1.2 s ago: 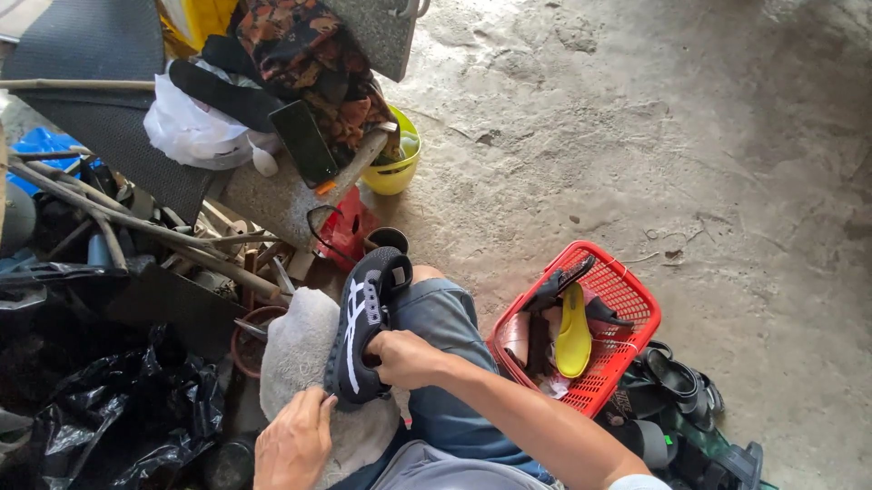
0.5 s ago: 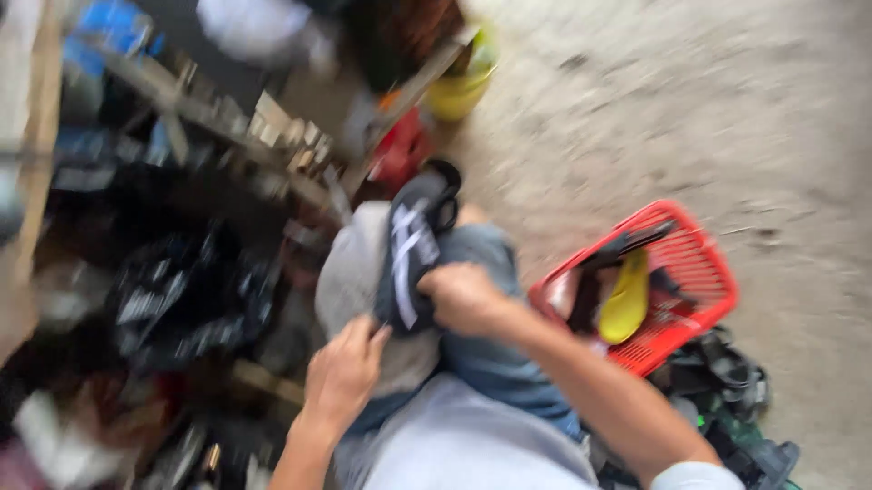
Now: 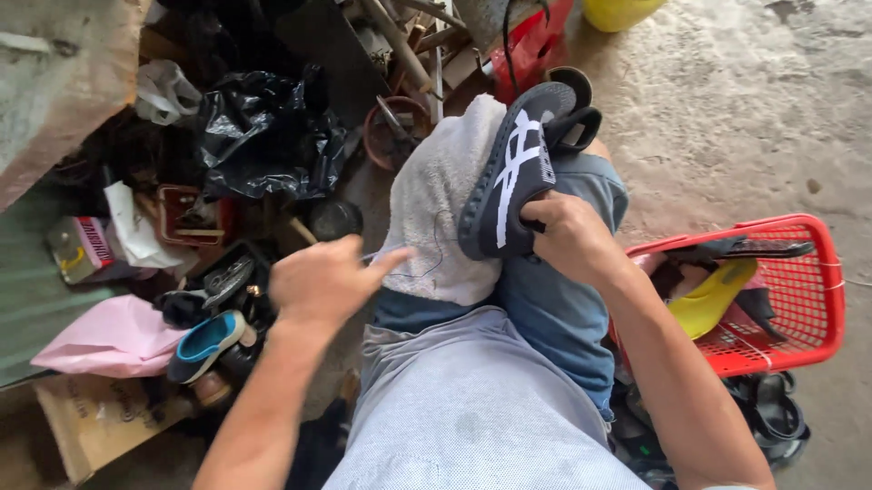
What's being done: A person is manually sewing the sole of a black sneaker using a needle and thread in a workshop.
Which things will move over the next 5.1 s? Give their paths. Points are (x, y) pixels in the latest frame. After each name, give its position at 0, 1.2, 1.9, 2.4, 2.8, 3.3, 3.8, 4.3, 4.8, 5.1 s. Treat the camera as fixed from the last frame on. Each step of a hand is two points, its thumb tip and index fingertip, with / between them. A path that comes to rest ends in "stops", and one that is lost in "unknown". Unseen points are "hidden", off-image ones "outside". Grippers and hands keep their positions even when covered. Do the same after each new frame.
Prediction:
black sneaker with white stripes: (515, 174) (523, 160) (516, 172) (531, 171) (520, 180) (523, 175) (523, 175) (521, 170) (525, 161) (526, 159)
metal sewing needle: (371, 256) hidden (457, 296) (432, 270) (460, 233) (443, 233) (424, 233) (405, 234) (353, 208) (293, 209)
black sewing thread: (433, 256) hidden (442, 241) (457, 262) (438, 254) (421, 246) (446, 222) (446, 221) (435, 199) (345, 223)
left hand: (410, 262)/(354, 274) (477, 273)/(464, 286) (457, 268)/(436, 309) (442, 264)/(429, 266) (457, 237)/(464, 220) (252, 301)/(247, 309) (296, 249)/(284, 223) (414, 230)/(421, 231) (351, 218)/(358, 237) (333, 215)/(339, 248)
right hand: (543, 237)/(516, 217) (712, 181)/(716, 195) (482, 258)/(497, 245) (495, 257)/(503, 237) (491, 247)/(510, 225) (569, 208)/(558, 189) (565, 211)/(596, 223) (558, 208)/(558, 204) (571, 193)/(569, 189) (645, 221)/(640, 207)

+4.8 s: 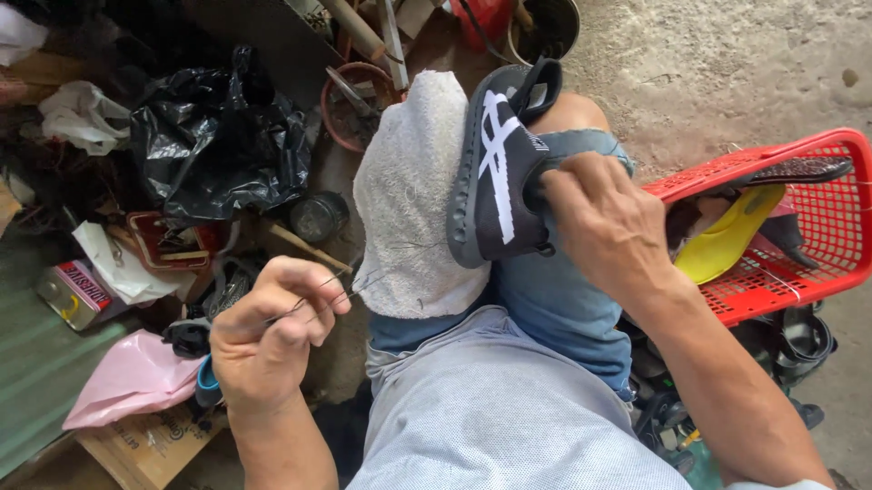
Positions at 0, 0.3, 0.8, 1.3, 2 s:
metal sewing needle: (300, 302) (228, 327) (355, 309) (445, 295) (475, 280)
black sewing thread: (398, 250) (304, 290) hidden hidden hidden
left hand: (297, 322)/(315, 330) (276, 325)/(297, 344) (325, 265)/(301, 242) (451, 283)/(469, 261) (479, 270)/(497, 259)
right hand: (560, 192)/(557, 188) (651, 193)/(644, 176) (578, 218)/(577, 196) (656, 223)/(641, 244) (651, 143)/(651, 166)

